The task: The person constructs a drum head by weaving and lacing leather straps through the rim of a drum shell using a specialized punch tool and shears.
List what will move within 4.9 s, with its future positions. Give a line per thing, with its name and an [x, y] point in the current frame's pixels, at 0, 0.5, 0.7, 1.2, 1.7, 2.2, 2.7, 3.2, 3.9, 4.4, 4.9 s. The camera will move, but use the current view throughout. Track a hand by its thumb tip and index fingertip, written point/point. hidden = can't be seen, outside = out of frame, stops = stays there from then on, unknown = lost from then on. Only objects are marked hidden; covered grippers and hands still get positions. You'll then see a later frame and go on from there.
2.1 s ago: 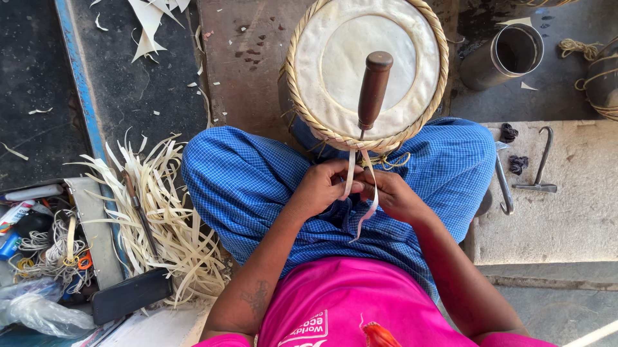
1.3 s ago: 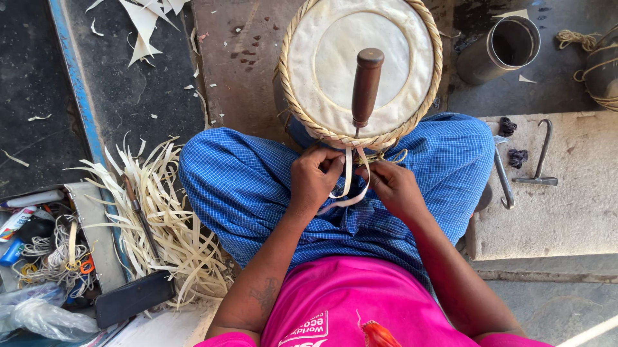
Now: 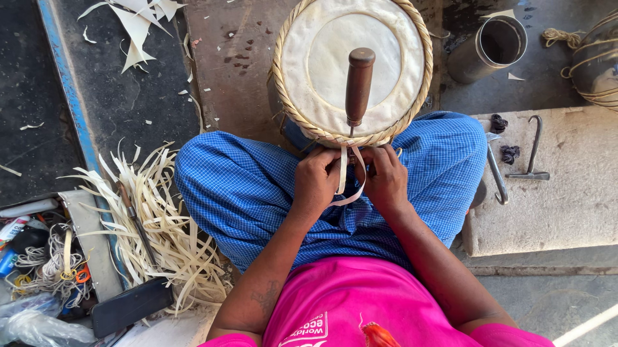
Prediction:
drum with braided rim and white hide head: [352, 67] [352, 67] [357, 71] [357, 64] [355, 71] [361, 69] [360, 70] [356, 52] [352, 71] [348, 78] [348, 83]
wooden-handled awl: [357, 90] [357, 90] [365, 95] [364, 87] [374, 146] [385, 212] [385, 212] [385, 212] [480, 93] [525, 37] [474, 57]
pale leather lacing strap: [343, 172] [341, 173] [346, 173] [348, 165] [348, 165] [348, 165] [370, 134] [369, 157] [367, 88] [405, 128] [381, 85]
left hand: [345, 158]/[343, 153] [345, 158]/[346, 155] [344, 162]/[343, 154] [346, 152]/[364, 138] [349, 151]/[366, 138] [351, 150]/[352, 137] [355, 149]/[355, 133] [354, 139]/[349, 131] [362, 141]/[351, 122] [357, 138]/[351, 135] [349, 142]/[343, 142]
right hand: [356, 158]/[364, 153] [373, 91]/[389, 58] [355, 70]/[358, 45] [352, 81]/[366, 53] [462, 95]/[447, 49] [374, 157]/[380, 133] [382, 115]/[382, 98] [359, 121]/[362, 120] [436, 194]/[422, 180] [503, 46]/[527, 30] unknown

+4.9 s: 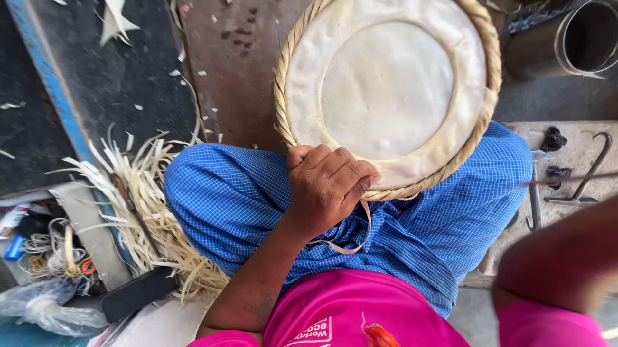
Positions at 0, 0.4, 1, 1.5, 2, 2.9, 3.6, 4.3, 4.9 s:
drum with braided rim and white hide head: [386, 94] [393, 100] [399, 98] [392, 88] [381, 75] [385, 71] stops
wooden-handled awl: [582, 73] [480, 144] [431, 164] [382, 184] [408, 187] [418, 167] [387, 147] stops
pale leather lacing strap: [363, 241] [363, 241] [363, 241] [363, 241] [363, 241] [377, 218] [359, 229] [358, 229] [356, 195]
left hand: [378, 174]/[371, 173] [380, 181]/[372, 179] [374, 185]/[371, 179] [373, 169]/[366, 164] [373, 160]/[371, 157] [383, 202]/[379, 204] [366, 209]/[360, 207] [367, 210]/[364, 201] [355, 193]/[357, 187]

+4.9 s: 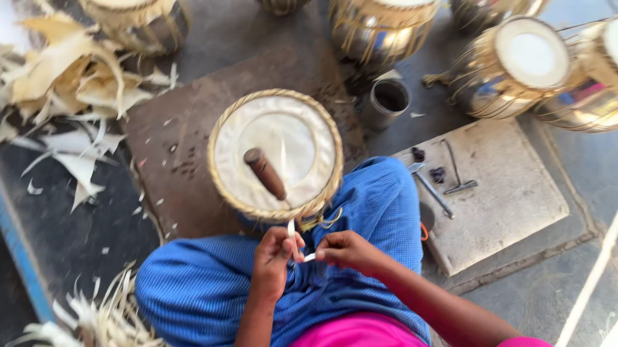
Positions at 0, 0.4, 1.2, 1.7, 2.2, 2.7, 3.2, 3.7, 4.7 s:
drum with braided rim and white hide head: [275, 157] [275, 157] [275, 157] [275, 157] [275, 157] [275, 157] [275, 157] [275, 157] [295, 169]
wooden-handled awl: [268, 177] [268, 177] [268, 177] [266, 174] [298, 172] [296, 169] [298, 168] [314, 186] hidden
pale leather lacing strap: [297, 247] [301, 255] [304, 247] [299, 251] [308, 260] [307, 258] [306, 253] [314, 248] [322, 246]
left hand: [292, 242]/[295, 240] [313, 259]/[314, 243] [312, 257]/[313, 251] [297, 244]/[297, 239] [300, 242]/[298, 239] [300, 241]/[298, 241] [306, 236]/[303, 236] [306, 233]/[295, 229] [311, 243]/[321, 231]
right hand: [319, 253]/[320, 257] [312, 268]/[308, 257] [321, 251]/[317, 240] [252, 179]/[253, 154] [283, 158]/[287, 160] [273, 157]/[279, 158] [277, 156]/[281, 156] [313, 154]/[303, 162] [351, 132]/[340, 113]

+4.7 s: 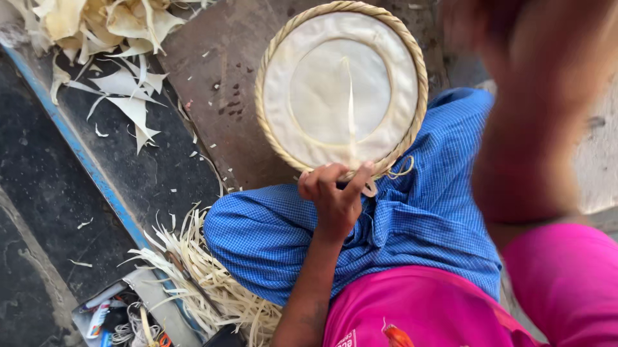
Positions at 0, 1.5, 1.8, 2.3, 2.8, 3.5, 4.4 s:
wooden-handled awl: hidden [416, 229] [416, 229] [416, 229] [416, 229] [473, 161] [440, 163]
pale leather lacing strap: [371, 188] [370, 175] [387, 158] [401, 156] [393, 103] stops
left hand: [358, 183]/[372, 172] [374, 185]/[355, 166] [367, 182]/[356, 169] [381, 176]/[369, 175] [379, 180]/[382, 161] [372, 182]/[374, 161] [370, 180]/[363, 169]
right hand: [450, 42]/[429, 8] [375, 174]/[372, 159] [372, 173]/[374, 162] [378, 153]/[380, 150] [456, 67]/[466, 54] [466, 167]/[475, 130] [439, 173]/[426, 149]

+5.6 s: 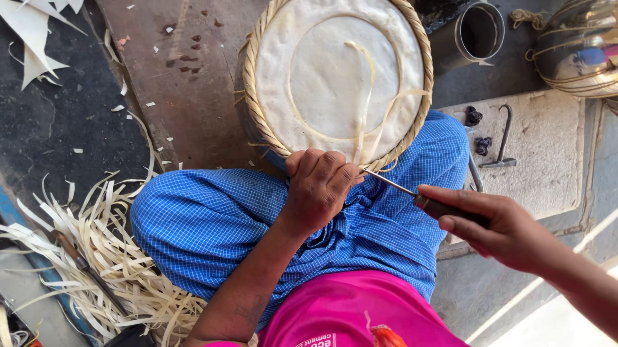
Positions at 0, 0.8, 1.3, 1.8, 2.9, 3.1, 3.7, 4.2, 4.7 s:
drum with braided rim and white hide head: [337, 79] [348, 92] [359, 83] [372, 87] [351, 86] [352, 85] [356, 88] [365, 85] [361, 89]
wooden-handled awl: [439, 207] [385, 232] [401, 233] [415, 247] [385, 223] [385, 222] [390, 213] [397, 250] [397, 250]
pale leather lacing strap: [366, 98] [361, 150] [383, 194] [386, 187] [351, 129] [352, 129] [364, 137] [373, 148] [410, 210]
left hand: [365, 180]/[358, 173] [377, 153]/[376, 145] [375, 175]/[377, 169] [414, 227]/[411, 222] [351, 156]/[343, 158] [353, 157]/[344, 162] [369, 168]/[360, 164] [363, 173]/[362, 168] [361, 176]/[362, 159]
right hand: [440, 221]/[422, 187] [398, 218]/[386, 202] [410, 226]/[391, 220] [415, 231]/[399, 199] [380, 214]/[363, 186] [378, 213]/[363, 186] [402, 218]/[389, 197] [379, 200]/[380, 186] [475, 212]/[457, 222]

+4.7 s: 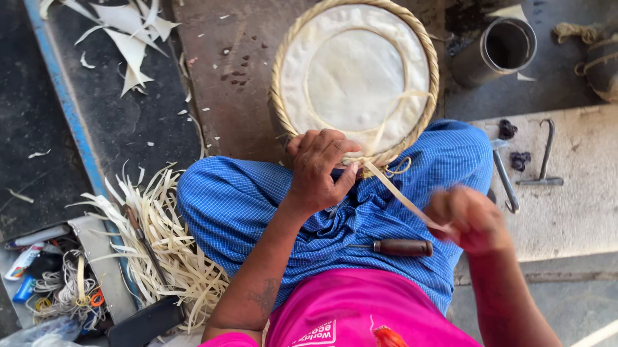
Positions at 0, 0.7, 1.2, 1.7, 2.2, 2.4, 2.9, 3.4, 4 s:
drum with braided rim and white hide head: [353, 84] [361, 79] [357, 83] [351, 76] [346, 76] [345, 75] [343, 76] [349, 76] [360, 83]
wooden-handled awl: [396, 248] [396, 248] [438, 248] [447, 209] [449, 197] [446, 193] [442, 185] [395, 213] [394, 219]
pale leather lacing strap: [401, 198] [394, 191] [382, 187] stops
pale leather lacing strap: [396, 104] [396, 104] [396, 104] [396, 104] [396, 104] [396, 104] [396, 104] [396, 104] [421, 180]
left hand: [357, 166]/[357, 148] [368, 181]/[358, 158] [369, 177]/[362, 154] [367, 169]/[366, 157] [366, 166]/[365, 158] [367, 164]/[364, 156] [367, 164]/[364, 155] [370, 167]/[368, 160] [383, 164]/[391, 164]
right hand: [468, 204]/[452, 216] [414, 209]/[413, 216] [441, 266]/[427, 230] [442, 228]/[437, 187] [450, 228]/[432, 191] [450, 229]/[426, 189] [444, 217]/[422, 175] [395, 225]/[400, 190] [421, 171]/[396, 181]

